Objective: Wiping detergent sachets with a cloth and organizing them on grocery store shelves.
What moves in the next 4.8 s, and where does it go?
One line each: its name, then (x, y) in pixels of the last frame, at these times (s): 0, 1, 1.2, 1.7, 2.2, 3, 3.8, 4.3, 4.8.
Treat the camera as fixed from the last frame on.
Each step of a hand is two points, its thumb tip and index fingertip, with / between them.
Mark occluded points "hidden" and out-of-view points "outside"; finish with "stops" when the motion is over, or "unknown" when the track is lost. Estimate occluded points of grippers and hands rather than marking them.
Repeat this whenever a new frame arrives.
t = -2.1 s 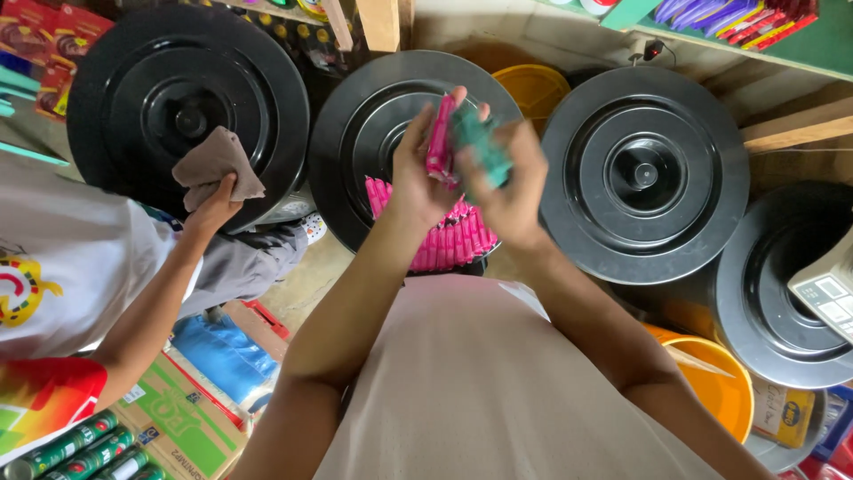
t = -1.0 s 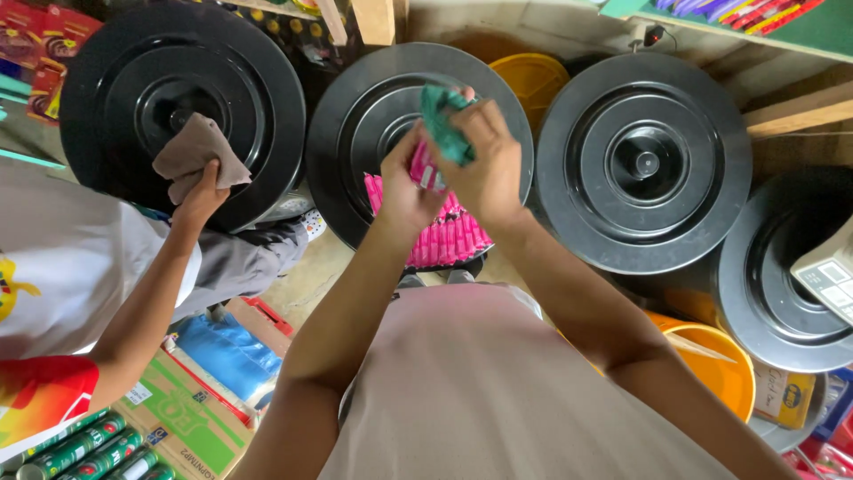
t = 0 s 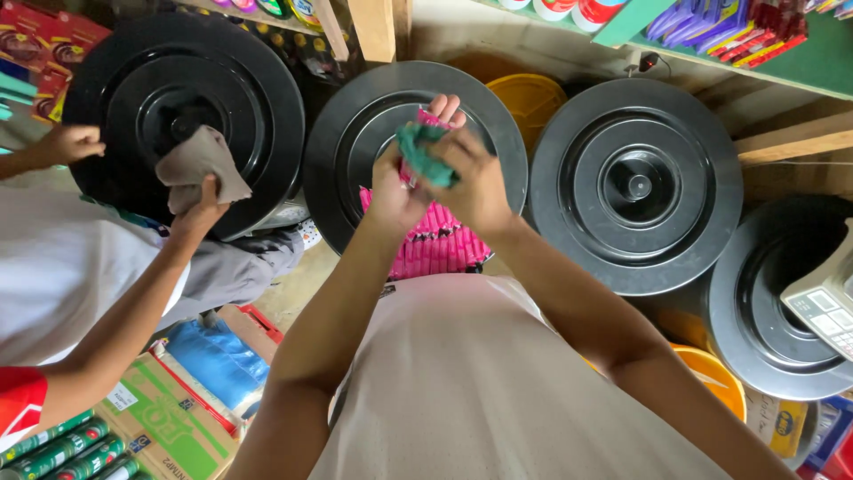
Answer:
green cloth: (424, 155) (426, 230) stops
bunch of pink Surf sachets: (421, 136) (400, 160) (409, 157) (429, 160) (451, 151) outside outside outside outside
left hand: (407, 124)/(442, 99) (379, 150)/(375, 125) (397, 150)/(385, 122) (419, 148)/(413, 129) (426, 157)/(426, 146) (454, 1)/outside outside outside outside
right hand: (419, 176)/(422, 147) (444, 188)/(449, 170) (443, 166)/(440, 144) (447, 164)/(446, 123) (470, 154)/(470, 131) (527, 1)/outside outside outside outside

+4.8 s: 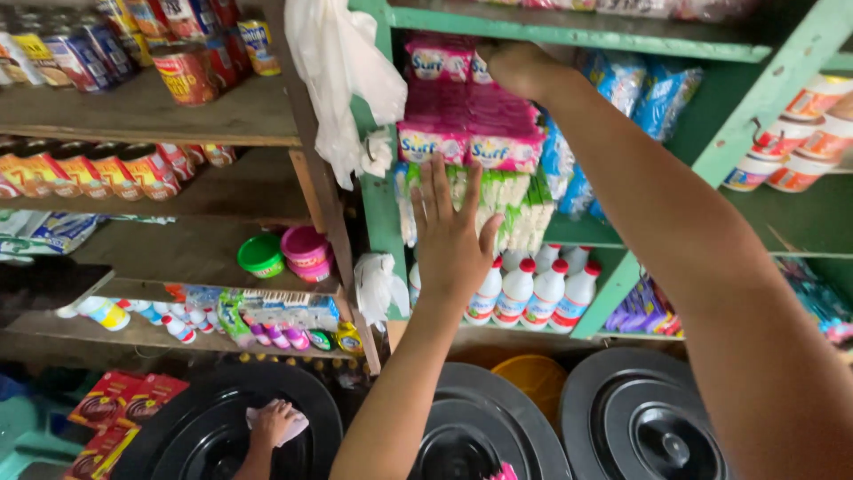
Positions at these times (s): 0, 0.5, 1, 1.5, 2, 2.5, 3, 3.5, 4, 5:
green cloth: outside outside outside (490, 466) (513, 451) (540, 448) (522, 473) outside (459, 456) outside
bunch of pink Surf sachets: hidden hidden hidden outside outside (452, 469) (458, 457) (447, 434) (455, 473) (562, 421)
left hand: (500, 215)/(476, 164) (508, 206)/(484, 156) (476, 328)/(465, 297) outside outside (441, 472)/(454, 456) (492, 469)/(461, 434) (428, 432)/(456, 416) (443, 443)/(464, 423) (531, 412)/(559, 390)
right hand: (479, 47)/(479, 40) (554, 346)/(545, 329) outside/(514, 472) outside/(491, 458) (530, 469)/(513, 452) (530, 429)/(501, 438) (513, 436)/(484, 443) outside/(436, 454) (455, 446)/(458, 413) (560, 458)/(558, 431)

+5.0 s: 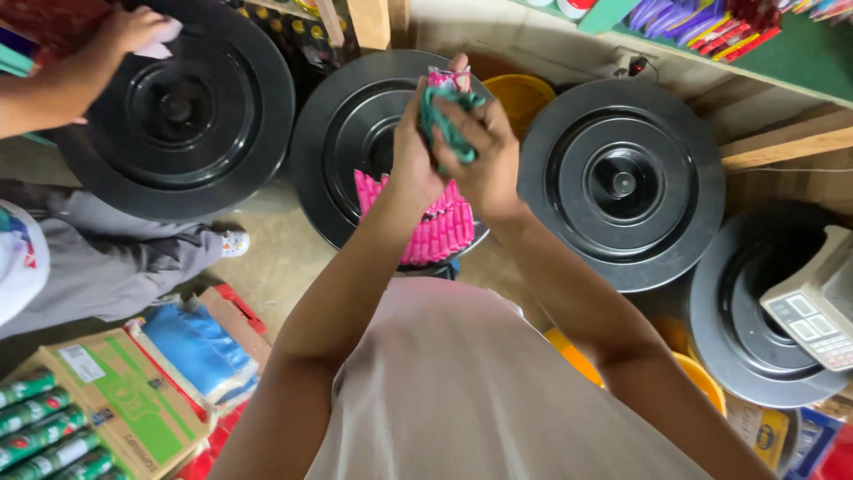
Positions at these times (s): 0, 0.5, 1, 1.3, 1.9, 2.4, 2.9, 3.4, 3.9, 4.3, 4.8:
green cloth: (449, 120) (511, 92) (461, 142) (417, 131) (407, 37) (400, 61) (465, 72) (479, 66) (423, 153) (415, 180) (415, 180)
bunch of pink Surf sachets: (448, 91) (479, 140) (456, 99) (413, 84) (393, 74) (410, 22) (478, 39) (441, 96) (391, 82) (440, 78) outside
left hand: (420, 76)/(460, 57) (453, 96)/(487, 89) (434, 85)/(470, 63) (389, 69)/(427, 42) (377, 37)/(407, 36) (383, 3)/outside (450, 13)/outside (441, 52)/(471, 57) (385, 54)/(392, 46) (422, 68)/(430, 37) outside
right hand: (437, 134)/(440, 101) (508, 74)/(515, 51) (445, 143)/(446, 113) (411, 135)/(419, 98) (399, 21)/(411, 7) (405, 52)/(422, 26) (448, 82)/(463, 49) (476, 58)/(494, 33) (419, 163)/(435, 135) (474, 103)/(476, 94) (467, 23)/outside

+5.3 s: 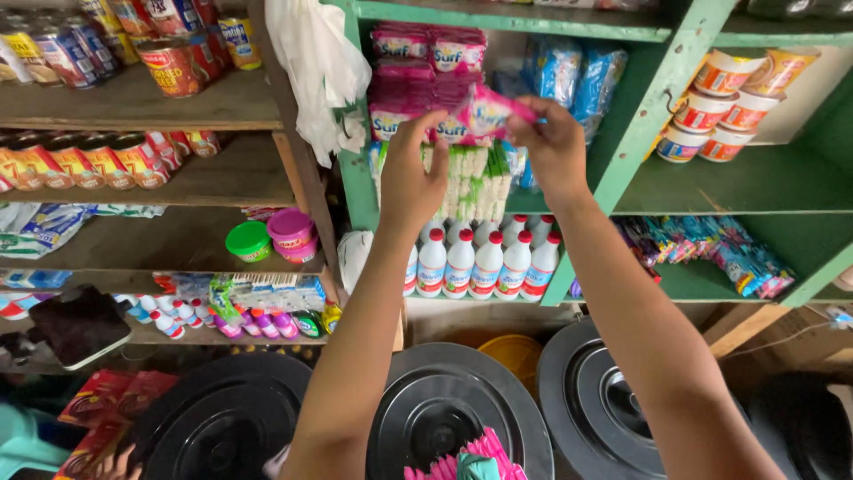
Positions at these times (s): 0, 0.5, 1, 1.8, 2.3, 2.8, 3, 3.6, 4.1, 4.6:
green cloth: (477, 468) (477, 468) (477, 468) (477, 468) (477, 468) (477, 468) (477, 468) (479, 425) (541, 419) (541, 396)
bunch of pink Surf sachets: (482, 117) (460, 65) (453, 66) (454, 67) (449, 72) hidden hidden hidden hidden hidden
bunch of pink Surf sachets: hidden hidden hidden hidden hidden hidden hidden (421, 479) (406, 462) (440, 435)
left hand: (442, 138)/(441, 115) (426, 99)/(419, 68) (401, 73)/(397, 34) (397, 46)/(374, 40) (399, 47)/(392, 34) (465, 288)/(473, 262) (450, 369)/(442, 338) (435, 468)/(411, 465) (407, 464)/(400, 459) (430, 441)/(429, 424)
right hand: (511, 119)/(516, 104) (469, 69)/(479, 48) (461, 65)/(481, 45) (461, 68)/(488, 46) (483, 75)/(498, 54) (499, 334)/(497, 315) (479, 450)/(474, 418) (483, 457)/(477, 418) (552, 413)/(528, 408) (558, 373)/(514, 381)

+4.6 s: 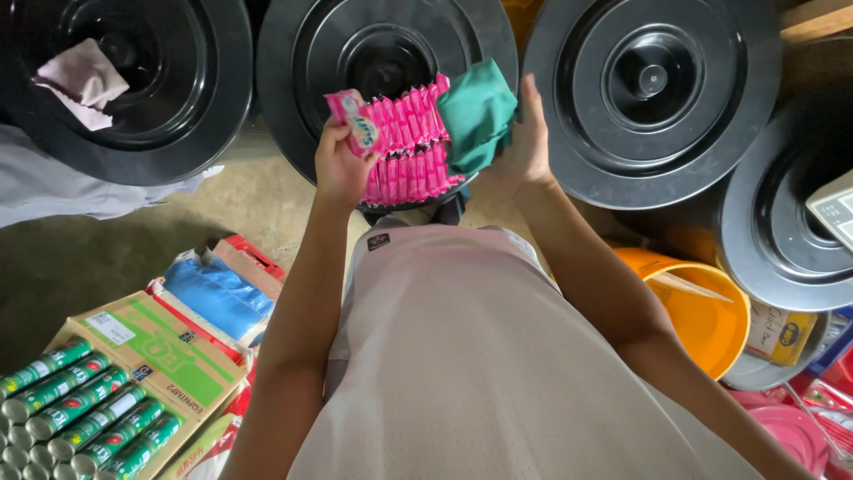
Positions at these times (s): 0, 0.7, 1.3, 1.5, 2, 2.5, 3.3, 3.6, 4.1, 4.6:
green cloth: (477, 115) (417, 70) (311, 77) (292, 55) (233, 89) (279, 45) (320, 56) (315, 67) (359, 67) (329, 86)
bunch of pink Surf sachets: (355, 121) (417, 127) (367, 60) (343, 77) (311, 50) (332, 88) (358, 43) (375, 25) (374, 40) (382, 36)
left hand: (338, 128)/(344, 105) (403, 76)/(435, 62) (340, 49)/(373, 25) (333, 47)/(374, 37) (287, 33)/(326, 13) (319, 44)/(355, 24) (324, 17)/(373, 13) (345, 8)/(399, 22) (369, 5)/outside outside
right hand: (522, 83)/(455, 78) (419, 89)/(421, 37) (349, 86)/(341, 42) (334, 59)/(336, 19) (282, 100)/(271, 58) (312, 52)/(302, 6) (341, 71)/(339, 22) (335, 86)/(337, 37) (369, 83)/(385, 33) (331, 94)/(344, 53)

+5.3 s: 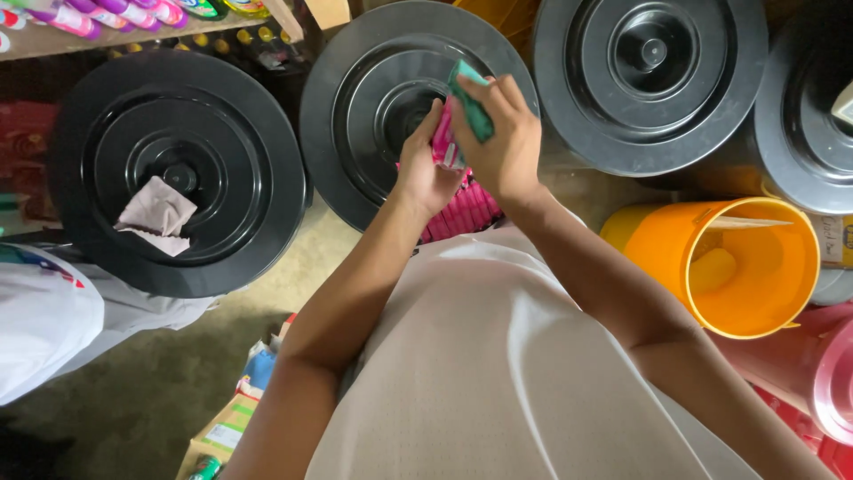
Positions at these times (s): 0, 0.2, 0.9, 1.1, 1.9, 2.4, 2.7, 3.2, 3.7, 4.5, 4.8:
green cloth: (469, 100) (443, 157) (471, 106) (440, 162) (515, 115) (484, 180) (484, 180) (484, 180) (484, 180) hidden hidden
bunch of pink Surf sachets: (446, 136) (452, 118) (444, 141) (450, 116) (453, 155) (445, 140) (478, 121) outside hidden hidden hidden
left hand: (434, 102)/(469, 93) (425, 99)/(468, 75) (427, 110)/(457, 103) (423, 99)/(464, 72) (437, 128)/(467, 117) (440, 151)/(415, 101) (464, 131)/(458, 94) (440, 7)/outside unknown
right hand: (453, 105)/(461, 78) (428, 168)/(429, 137) (455, 110)/(459, 80) (423, 180)/(424, 146) (507, 99)/(516, 80) (483, 144)/(475, 134) (491, 121)/(496, 64) outside unknown

